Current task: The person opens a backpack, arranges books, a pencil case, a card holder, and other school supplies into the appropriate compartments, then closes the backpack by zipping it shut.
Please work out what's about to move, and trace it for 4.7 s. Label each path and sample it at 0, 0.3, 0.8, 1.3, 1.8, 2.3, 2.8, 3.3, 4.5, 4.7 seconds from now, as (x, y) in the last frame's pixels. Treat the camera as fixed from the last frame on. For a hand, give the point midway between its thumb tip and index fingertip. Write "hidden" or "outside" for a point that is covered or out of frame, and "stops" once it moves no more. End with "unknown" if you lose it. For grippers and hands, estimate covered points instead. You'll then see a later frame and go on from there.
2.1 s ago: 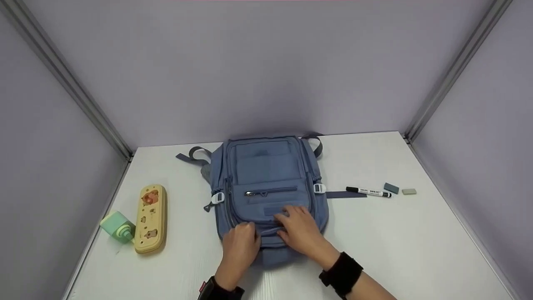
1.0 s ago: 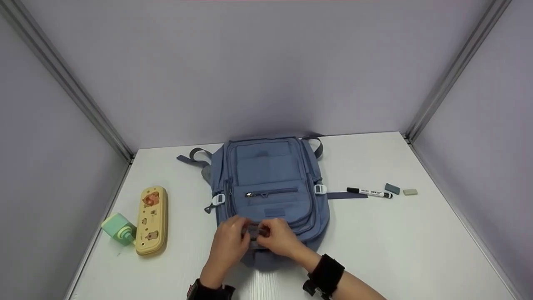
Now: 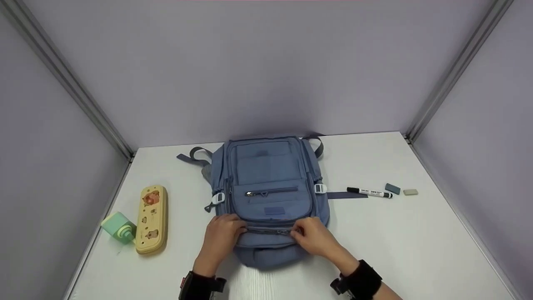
left hand: (244, 229) (245, 232) (270, 236) (269, 235) (267, 238) (266, 240) (263, 242) stops
right hand: (290, 234) (297, 235) (291, 240) (301, 237) (320, 226) (323, 212) (320, 198) (320, 209) (317, 174) (318, 178)

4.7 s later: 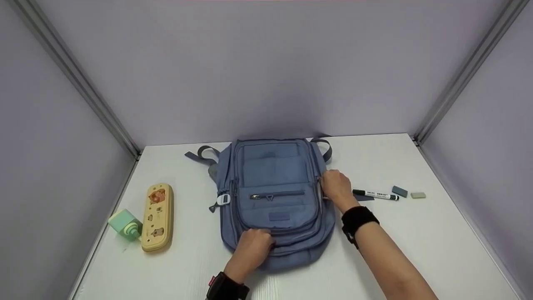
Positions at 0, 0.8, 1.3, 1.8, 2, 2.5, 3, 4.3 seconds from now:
left hand: (267, 245) (272, 241) (270, 224) (258, 219) (255, 216) (249, 204) (228, 190) (175, 222)
right hand: (324, 180) (289, 230) (298, 220) (301, 215) (301, 214) (310, 194) (308, 171) (307, 160)

